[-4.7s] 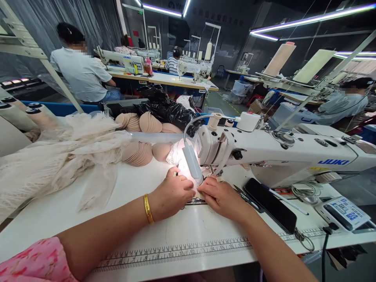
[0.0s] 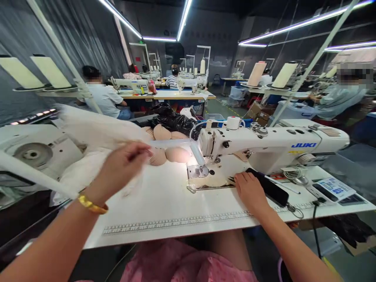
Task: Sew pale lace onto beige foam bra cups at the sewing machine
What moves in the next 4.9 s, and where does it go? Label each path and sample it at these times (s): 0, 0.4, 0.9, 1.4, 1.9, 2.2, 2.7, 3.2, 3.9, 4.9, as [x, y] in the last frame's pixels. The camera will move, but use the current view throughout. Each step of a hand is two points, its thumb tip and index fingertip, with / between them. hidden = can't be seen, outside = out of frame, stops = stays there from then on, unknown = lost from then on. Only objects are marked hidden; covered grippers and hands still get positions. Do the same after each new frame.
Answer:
black metal thread snips: [234, 180] [199, 203] [185, 192] [174, 195] [190, 188] [180, 182] [172, 196] [222, 189] [237, 190] [237, 190]
pale lace piece: [100, 133] [181, 184] [176, 204] [168, 191] [169, 198] [168, 201] [167, 219] [171, 193] [173, 207] [178, 207]
left hand: [150, 160]/[151, 156] [181, 201]/[183, 183] [172, 204]/[177, 188] [156, 191]/[161, 186] [129, 176]/[128, 179] [172, 203]/[172, 204] [171, 202]/[177, 194] [142, 180]/[151, 171] [168, 187]/[167, 190] [155, 157]/[156, 152]
right hand: [236, 179]/[233, 181] [189, 209]/[191, 200] [177, 189]/[178, 197] [173, 197]/[175, 205] [181, 179]/[183, 185] [170, 179]/[172, 182] [175, 195]/[175, 199] [222, 187]/[222, 180] [180, 193]/[178, 195] [189, 181]/[193, 187]

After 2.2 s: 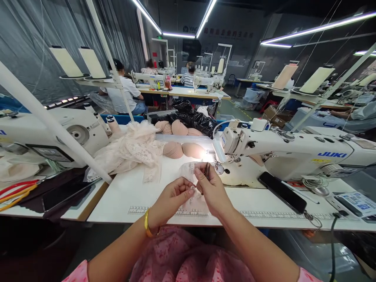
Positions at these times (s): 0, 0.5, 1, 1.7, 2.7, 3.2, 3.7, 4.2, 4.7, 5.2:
black metal thread snips: [207, 172] [194, 185] [237, 186] [254, 189] stops
pale lace piece: [193, 188] [189, 204] [193, 182] [195, 195] [197, 195] [195, 191] [198, 193] [203, 201] [197, 198] [206, 200]
beige foam bra cup: hidden hidden hidden hidden hidden hidden [184, 143] [199, 190] [198, 192] [206, 193]
beige foam bra cup: hidden hidden hidden hidden hidden hidden [212, 157] [212, 157] [199, 149] [182, 141]
left hand: [198, 190]/[194, 191] [198, 188]/[199, 184] [168, 167]/[175, 160] [191, 176]/[188, 179] [175, 149]/[176, 144] [193, 148]/[196, 147] [186, 141]/[186, 141] [197, 181]/[193, 182] [197, 146]/[195, 144] [207, 193]/[202, 188]
right hand: [196, 168]/[196, 172] [196, 185]/[195, 189] [237, 184]/[238, 179] [200, 184]/[198, 186] [209, 174]/[211, 180] [210, 173]/[211, 179] [210, 173]/[211, 178] [210, 176]/[210, 180] [208, 178]/[210, 180] [213, 180]/[214, 181]

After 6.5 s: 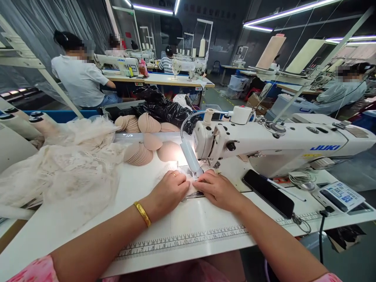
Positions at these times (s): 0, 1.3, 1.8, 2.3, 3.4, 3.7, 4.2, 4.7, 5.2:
pale lace piece: [189, 186] [191, 178] [187, 173] [188, 190] [165, 231] [172, 233] [174, 211] [191, 212] [198, 212]
beige foam bra cup: [190, 186] [191, 177] [187, 172] [188, 190] [177, 237] [179, 234] [183, 222] [190, 193] [194, 191]
left hand: [186, 185]/[182, 192] [190, 177]/[188, 178] [187, 172]/[188, 176] [182, 199]/[188, 193] [162, 220]/[165, 209] [161, 215]/[169, 211] [178, 228]/[186, 218] [177, 202]/[184, 210] [185, 200]/[189, 207]
right hand: [204, 185]/[194, 187] [204, 183]/[196, 184] [203, 182]/[195, 181] [190, 189]/[191, 180] [187, 233]/[193, 201] [186, 234]/[194, 201] [195, 235]/[200, 193] [206, 181]/[197, 189] [205, 181]/[195, 183]

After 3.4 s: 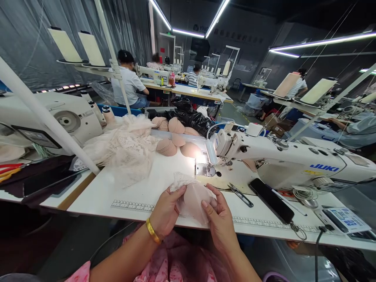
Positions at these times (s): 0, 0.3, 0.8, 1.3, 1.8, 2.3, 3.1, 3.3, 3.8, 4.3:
pale lace piece: [188, 196] [193, 198] [196, 184] [203, 196] [209, 197] [209, 196] [206, 187] [206, 187] [207, 180] [207, 179]
beige foam bra cup: [196, 201] [197, 200] [202, 192] [204, 182] [207, 181] [208, 182] [207, 177] [207, 176] [206, 173] [206, 172]
left hand: [190, 184]/[189, 183] [190, 181]/[192, 184] [203, 186]/[206, 187] [193, 186]/[198, 192] [200, 186]/[203, 191] [198, 185]/[203, 191] [194, 175]/[201, 181] [193, 175]/[200, 180] [198, 173]/[202, 176] [197, 172]/[199, 176]
right hand: [204, 199]/[207, 185] [203, 200]/[207, 186] [207, 205]/[214, 181] [217, 176]/[210, 181] [217, 176]/[208, 176] [216, 177]/[208, 176] [219, 176]/[211, 179] [220, 177]/[212, 178] [223, 170]/[217, 168] [222, 171]/[216, 170]

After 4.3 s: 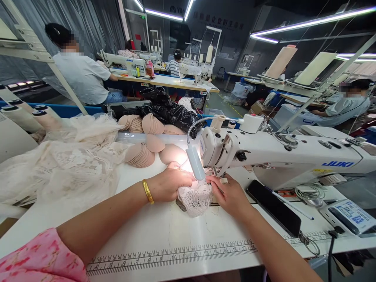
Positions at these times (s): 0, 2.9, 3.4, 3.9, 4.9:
pale lace piece: [195, 197] [196, 186] [197, 186] [197, 187] [188, 174]
beige foam bra cup: [194, 186] [194, 183] [194, 183] [194, 184] [187, 171]
right hand: [214, 183]/[206, 181] [212, 179]/[209, 177] [212, 180]/[209, 179] [213, 181]/[210, 182] [206, 190]/[200, 191]

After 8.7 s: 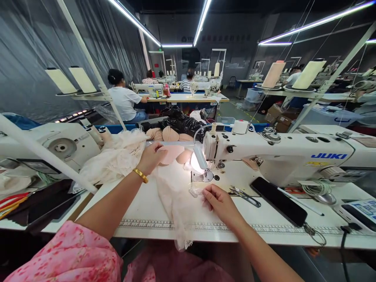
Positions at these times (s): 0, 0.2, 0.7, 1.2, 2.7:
beige foam bra cup: [169, 154] [165, 154] [162, 158] [165, 158] [189, 216]
pale lace piece: [181, 205] [180, 206] [179, 206] [181, 207] [186, 228]
left hand: [167, 150]/[166, 149] [166, 147]/[165, 146] [159, 154]/[159, 148] [160, 152]/[160, 154] [192, 210]/[189, 201]
right hand: [202, 188]/[205, 197] [201, 190]/[204, 198] [198, 193]/[202, 201] [202, 190]/[204, 197] [201, 197]/[201, 201]

